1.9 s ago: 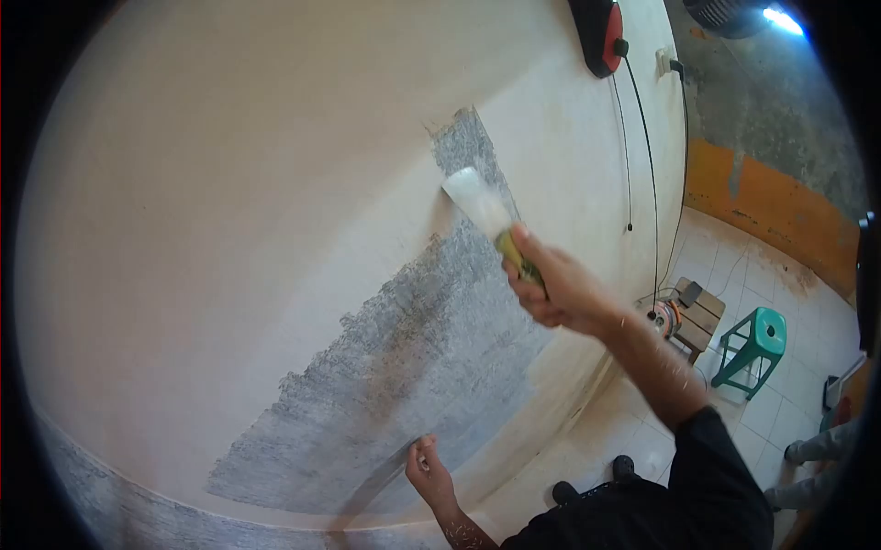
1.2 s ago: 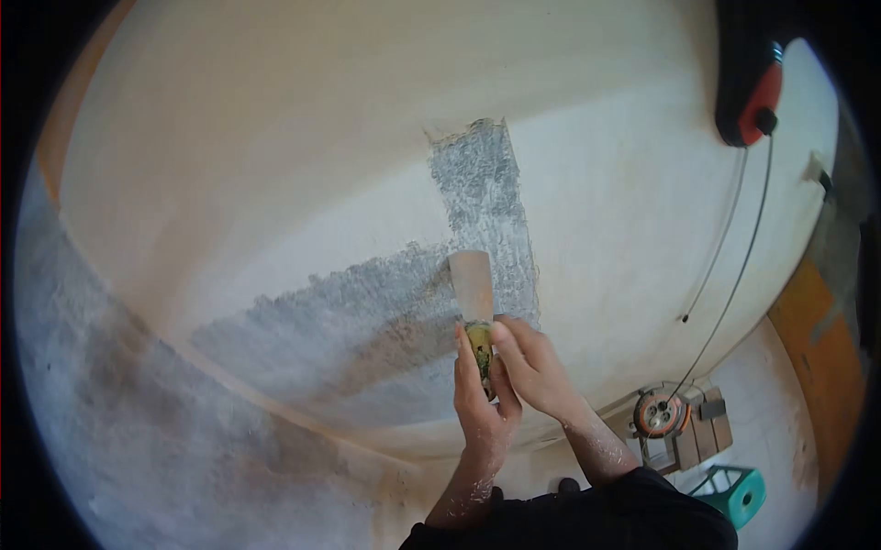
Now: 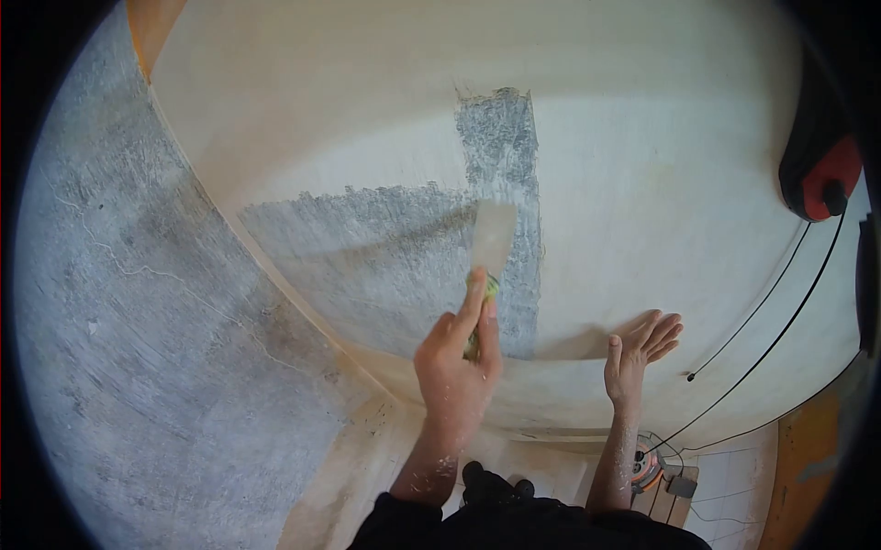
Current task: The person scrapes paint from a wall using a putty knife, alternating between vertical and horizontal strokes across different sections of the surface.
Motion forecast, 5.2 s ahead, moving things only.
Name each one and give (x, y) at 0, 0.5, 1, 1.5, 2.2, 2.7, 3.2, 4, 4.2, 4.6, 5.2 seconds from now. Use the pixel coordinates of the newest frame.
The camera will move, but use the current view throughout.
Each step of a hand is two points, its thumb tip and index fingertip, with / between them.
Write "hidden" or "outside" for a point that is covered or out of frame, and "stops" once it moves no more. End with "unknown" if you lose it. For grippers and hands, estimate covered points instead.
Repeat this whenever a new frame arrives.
putty knife with yellow-green handle: (487, 272) (478, 205) (473, 169) (482, 181) (459, 257) (451, 263) (443, 256) (439, 221) (436, 211) (420, 178) (439, 199)
left hand: (489, 301)/(480, 265) (479, 256)/(464, 215) (479, 212)/(462, 171) (488, 217)/(470, 177) (458, 288)/(445, 260) (449, 275)/(435, 249) (441, 268)/(428, 239) (438, 234)/(424, 205) (440, 227)/(424, 197) (418, 204)/(413, 174) (444, 226)/(430, 194)

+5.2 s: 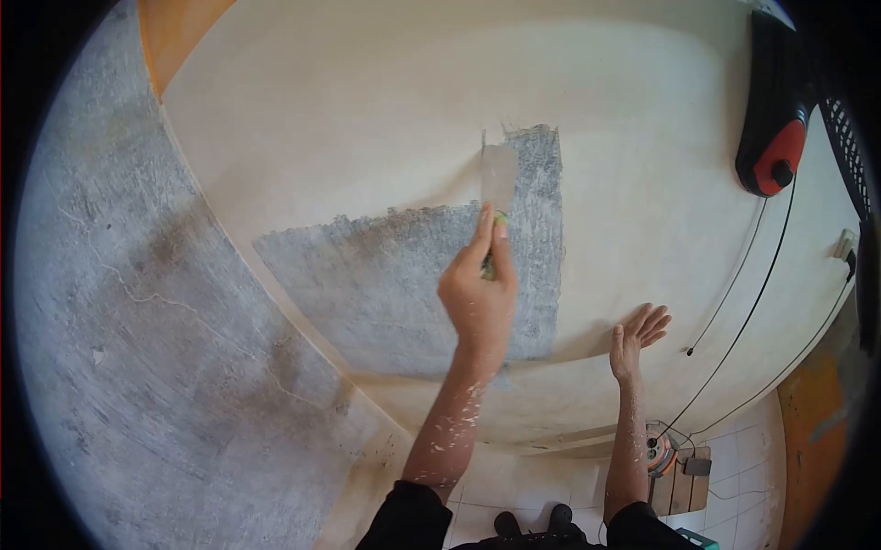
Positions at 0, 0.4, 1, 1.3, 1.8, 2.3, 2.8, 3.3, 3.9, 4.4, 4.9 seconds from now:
putty knife with yellow-green handle: (496, 210) (494, 222) (501, 224) (499, 207) (500, 211) (505, 214) (491, 241) (504, 265) (507, 272) (496, 226) (497, 241)
left hand: (502, 231)/(486, 207) (500, 242)/(484, 218) (510, 244)/(493, 219) (506, 228)/(490, 206) (508, 226)/(487, 200) (513, 234)/(495, 211) (496, 260)/(482, 239) (510, 286)/(495, 265) (514, 290)/(498, 269) (504, 248)/(488, 227) (505, 269)/(490, 249)
right hand: (616, 326)/(650, 304) (619, 329)/(650, 304) (630, 319)/(651, 288) (618, 292)/(636, 262) unknown

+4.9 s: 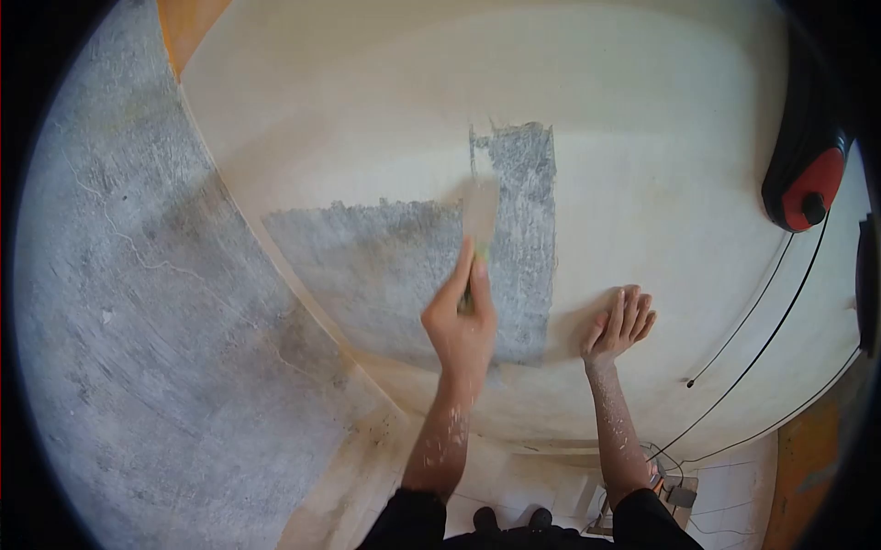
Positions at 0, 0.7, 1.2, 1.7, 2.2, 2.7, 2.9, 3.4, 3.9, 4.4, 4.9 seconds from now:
putty knife with yellow-green handle: (476, 245) (486, 251) (472, 239) (481, 259) (461, 202) (483, 241) (482, 251) (474, 245) (482, 242) (481, 245) (477, 228)
left hand: (480, 276)/(469, 252) (489, 272)/(475, 247) (476, 262)/(464, 236) (479, 271)/(469, 247) (464, 229)/(451, 207) (489, 259)/(471, 235) (483, 268)/(469, 243) stops

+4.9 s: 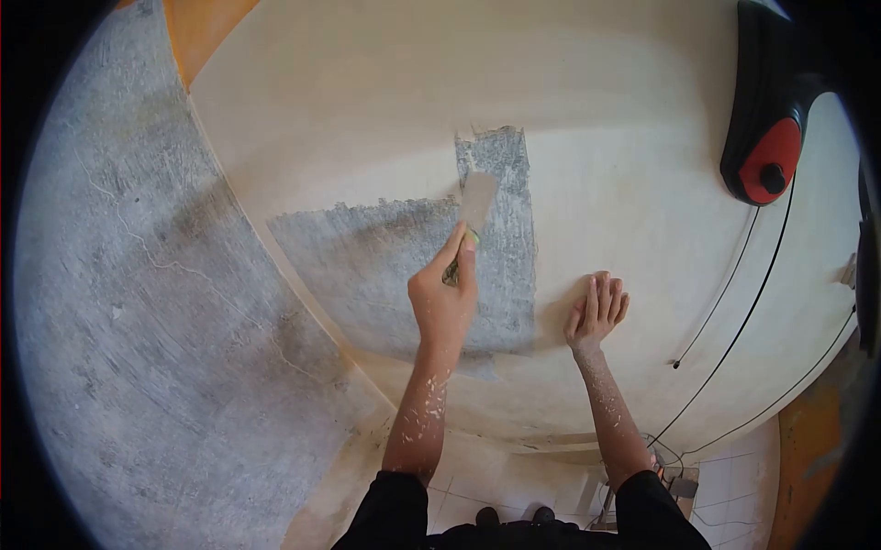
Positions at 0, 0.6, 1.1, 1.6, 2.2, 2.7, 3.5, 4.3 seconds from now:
putty knife with yellow-green handle: (463, 215) (457, 198) (473, 211) (458, 174) (453, 158) (452, 165) (499, 275) (501, 221)
right hand: (584, 304)/(593, 279) (582, 303)/(592, 278) (584, 302)/(593, 278) (583, 304)/(591, 279) (584, 304)/(592, 279) (584, 303)/(594, 278) (491, 337)/(521, 286) (502, 254)/(511, 217)

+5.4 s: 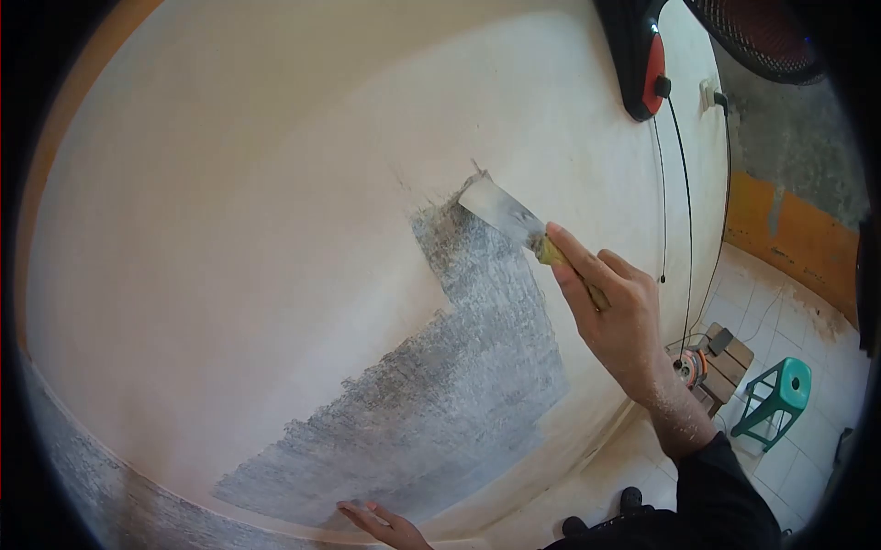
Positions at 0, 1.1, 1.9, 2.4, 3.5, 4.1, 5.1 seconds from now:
putty knife with yellow-green handle: (540, 242) (531, 221) (520, 197) (509, 186) (515, 211) (537, 247) (526, 229)
left hand: (377, 502)/(342, 506) (379, 497)/(342, 502) (378, 498)/(344, 503) (378, 501)/(345, 503) (379, 502)/(345, 502) (375, 502)/(345, 501) (396, 477)/(345, 499)
right hand: (558, 265)/(551, 220) (554, 254)/(551, 206) (544, 232)/(540, 185) (530, 223)/(533, 180) (543, 255)/(536, 200) (561, 275)/(552, 233) (548, 253)/(540, 209)

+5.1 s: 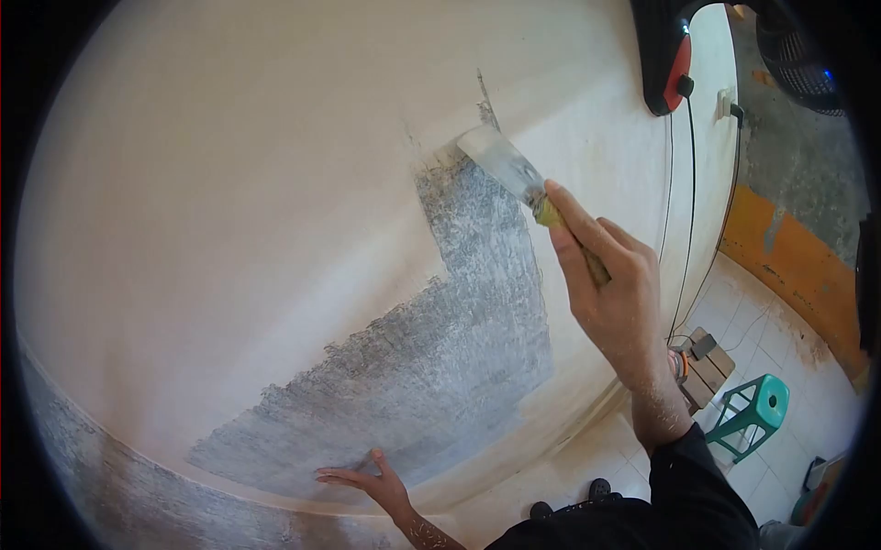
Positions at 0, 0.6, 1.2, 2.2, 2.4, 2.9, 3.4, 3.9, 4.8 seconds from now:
putty knife with yellow-green handle: (538, 202) (539, 161) (534, 170) (537, 223) (529, 187) (540, 216) (509, 226) (487, 263) (501, 200)
right hand: (559, 230)/(555, 183) (564, 191)/(559, 146) (558, 198)/(552, 161) (559, 258)/(555, 209) (553, 221)/(546, 168) (560, 253)/(554, 203) (533, 267)/(522, 209) (501, 315)/(504, 254) (583, 313)/(608, 264)

